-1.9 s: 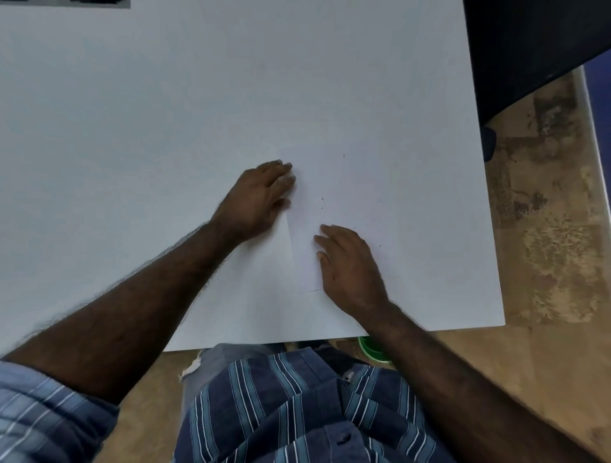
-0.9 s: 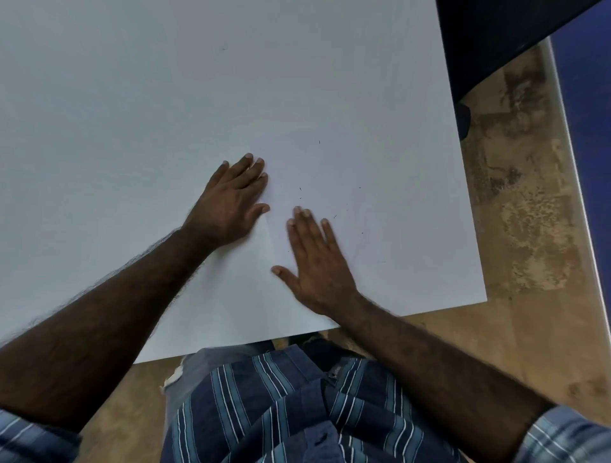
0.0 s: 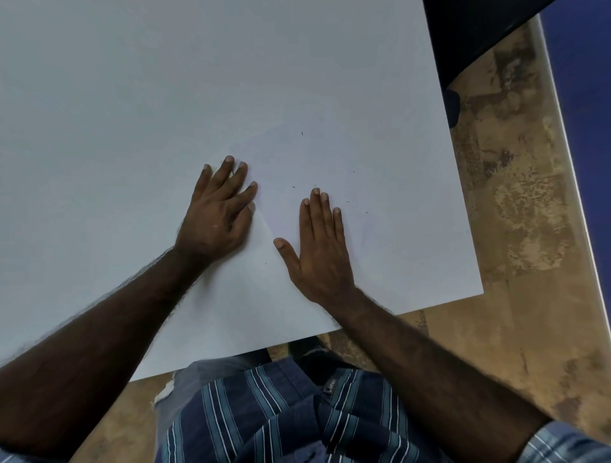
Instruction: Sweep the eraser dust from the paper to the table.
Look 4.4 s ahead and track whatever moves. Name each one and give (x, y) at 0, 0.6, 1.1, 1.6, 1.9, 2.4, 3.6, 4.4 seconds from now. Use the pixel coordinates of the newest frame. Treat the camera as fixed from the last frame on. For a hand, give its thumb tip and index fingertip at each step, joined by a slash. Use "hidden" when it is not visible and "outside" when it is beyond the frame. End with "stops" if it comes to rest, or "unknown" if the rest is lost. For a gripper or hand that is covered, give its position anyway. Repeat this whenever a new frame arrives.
white paper sheet: (305, 194) (295, 200) stops
dark eraser dust: (304, 187) (352, 207) (352, 207) (352, 207) (350, 184) hidden (398, 225) (398, 225)
right hand: (282, 237)/(312, 200) (271, 227)/(301, 188) (259, 228)/(289, 189) (260, 232)/(288, 191) (309, 224)/(348, 196) (316, 213)/(355, 188) (287, 182)/(327, 159) (318, 212)/(357, 187)

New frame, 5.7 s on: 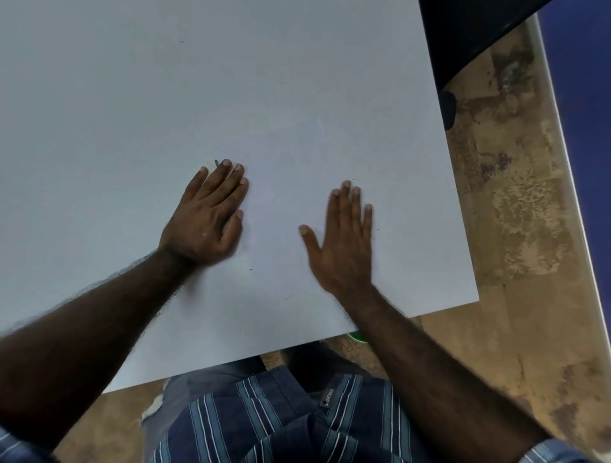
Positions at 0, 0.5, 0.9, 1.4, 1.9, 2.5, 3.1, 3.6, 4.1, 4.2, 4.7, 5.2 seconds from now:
white paper sheet: (288, 206) (288, 206) (288, 206) (286, 214) (299, 204) (296, 192) (296, 191) (295, 192) (289, 194) (280, 198) stops
small white eraser: (213, 166) (213, 166) (213, 166) (216, 172) (216, 172) (211, 168) (210, 168) (212, 169) (205, 167) (204, 166) (202, 159) (199, 161)
left hand: (236, 209)/(241, 175) (236, 209)/(241, 175) (236, 209)/(241, 175) (247, 213)/(251, 189) (250, 208)/(250, 183) (250, 198)/(247, 174) (247, 197)/(246, 173) (247, 198)/(245, 173) (233, 200)/(236, 177) (230, 201)/(233, 177) (222, 196)/(228, 173) (192, 163)/(190, 177)
right hand: (308, 224)/(342, 191) (257, 262)/(279, 216) (344, 255)/(375, 219) (252, 303)/(254, 264) (294, 345)/(287, 305) (271, 311)/(284, 258) (267, 294)/(287, 243) (262, 285)/(287, 234) (316, 255)/(348, 217) (284, 263)/(310, 218) (337, 249)/(361, 218) (325, 254)/(332, 233)

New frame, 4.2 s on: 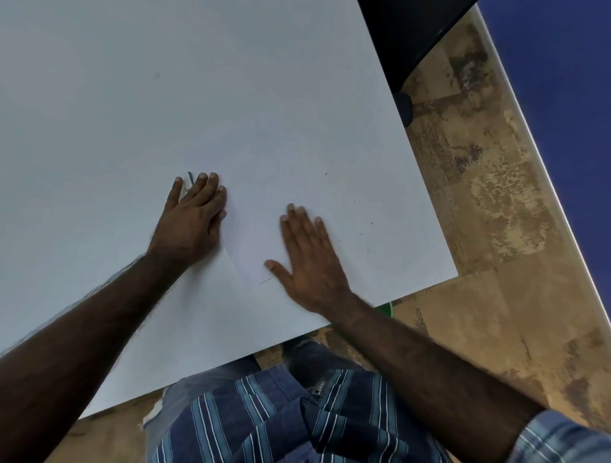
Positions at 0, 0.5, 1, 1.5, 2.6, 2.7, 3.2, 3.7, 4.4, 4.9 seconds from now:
small white eraser: (188, 180) (186, 175) (183, 177) (187, 173) (305, 251) (322, 236) (302, 254) (324, 223) (317, 211) (287, 245)
left hand: (216, 210)/(216, 188) (208, 206)/(211, 185) (177, 179)/(176, 192) (186, 169)/(178, 158) (294, 251)/(283, 200) (294, 251)/(283, 200) (294, 251)/(284, 199) (294, 253)/(277, 195) (295, 255)/(266, 188) (296, 254)/(265, 188)
right hand: (271, 260)/(290, 216) (318, 241)/(338, 211) (308, 248)/(312, 228) (301, 241)/(304, 225) (305, 255)/(309, 249) (321, 240)/(324, 238) (305, 258)/(306, 254) (327, 226)/(331, 228) (324, 216)/(325, 216) (295, 245)/(292, 240)

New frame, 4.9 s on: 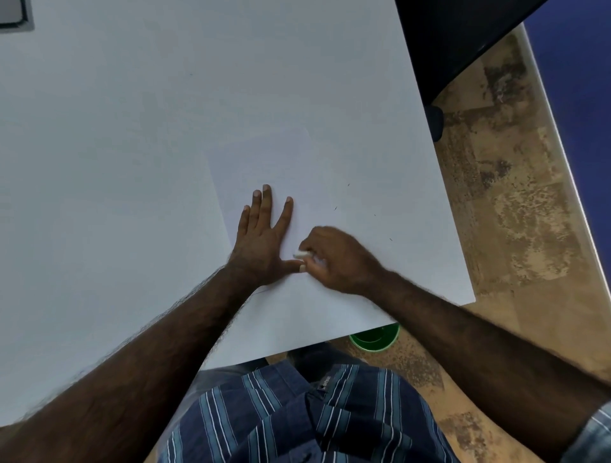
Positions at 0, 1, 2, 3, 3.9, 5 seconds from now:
small white eraser: (303, 255) (307, 206) (311, 183) (305, 207) (299, 194) (321, 194)
right hand: (310, 255)/(308, 250) (314, 211)/(313, 208) (319, 187)/(319, 188) (311, 208)/(311, 209) (305, 194)/(306, 197) (330, 194)/(329, 196)

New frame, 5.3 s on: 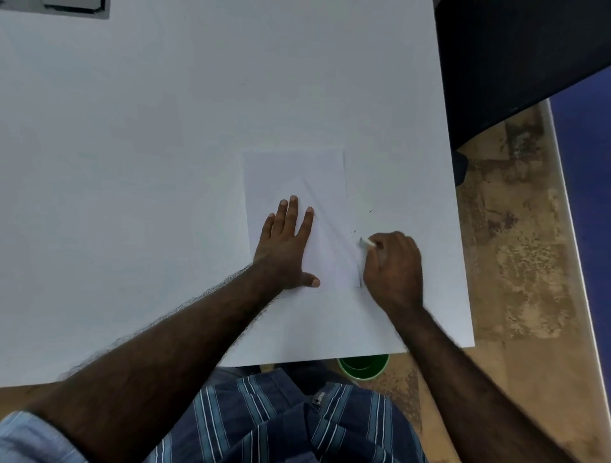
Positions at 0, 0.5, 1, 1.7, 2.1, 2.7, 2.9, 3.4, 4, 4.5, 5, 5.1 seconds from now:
small white eraser: (368, 244) (327, 254) (343, 211) (354, 212) (333, 260) (277, 274) (273, 266) (318, 270) (386, 280) (382, 266) (312, 240) (289, 226)
left hand: (322, 281)/(307, 204) (326, 266)/(316, 198) (325, 268)/(317, 192) (328, 265)/(318, 190) (266, 222)/(262, 193) (265, 278)/(267, 257) (276, 279)/(275, 254) (319, 260)/(318, 258) (381, 256)/(374, 267) (372, 244)/(371, 250) (309, 234)/(309, 229) (289, 222)/(288, 217)
right hand: (377, 249)/(373, 246) (331, 260)/(330, 248) (352, 212)/(349, 215) (356, 213)/(354, 219) (335, 262)/(335, 261) (285, 270)/(277, 269) (282, 265)/(270, 264) (320, 270)/(310, 264) (386, 281)/(383, 275) (386, 268)/(388, 262) (328, 256)/(329, 244) (318, 270)/(323, 250)

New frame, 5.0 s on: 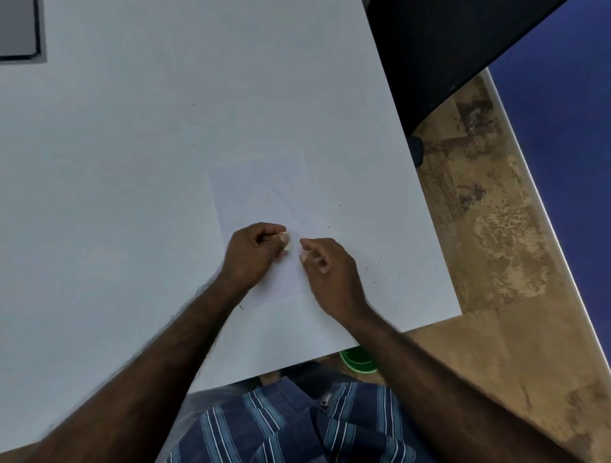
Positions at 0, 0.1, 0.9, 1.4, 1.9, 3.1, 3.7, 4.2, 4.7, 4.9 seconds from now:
small white eraser: (286, 242) (263, 232) (223, 218) (223, 218) (223, 218) (212, 216) (165, 197) (170, 201) stops
dark eraser dust: (361, 241) (361, 241) hidden hidden (381, 250) (377, 259) stops
left hand: (283, 236)/(283, 232) (262, 228)/(260, 224) (261, 228)/(255, 208) (289, 237)/(288, 209) (282, 237)/(282, 208) (220, 213)/(188, 199) (164, 197)/(144, 179) (279, 251)/(276, 230) (276, 250)/(273, 236) (275, 251)/(275, 240)
right hand: (306, 254)/(305, 242) (299, 270)/(300, 249) (317, 217)/(318, 200) (293, 189)/(319, 164) (312, 233)/(344, 207) (270, 279)/(282, 245) (272, 277)/(282, 244) (296, 266)/(318, 232) (311, 310)/(330, 267) (320, 302)/(336, 259)

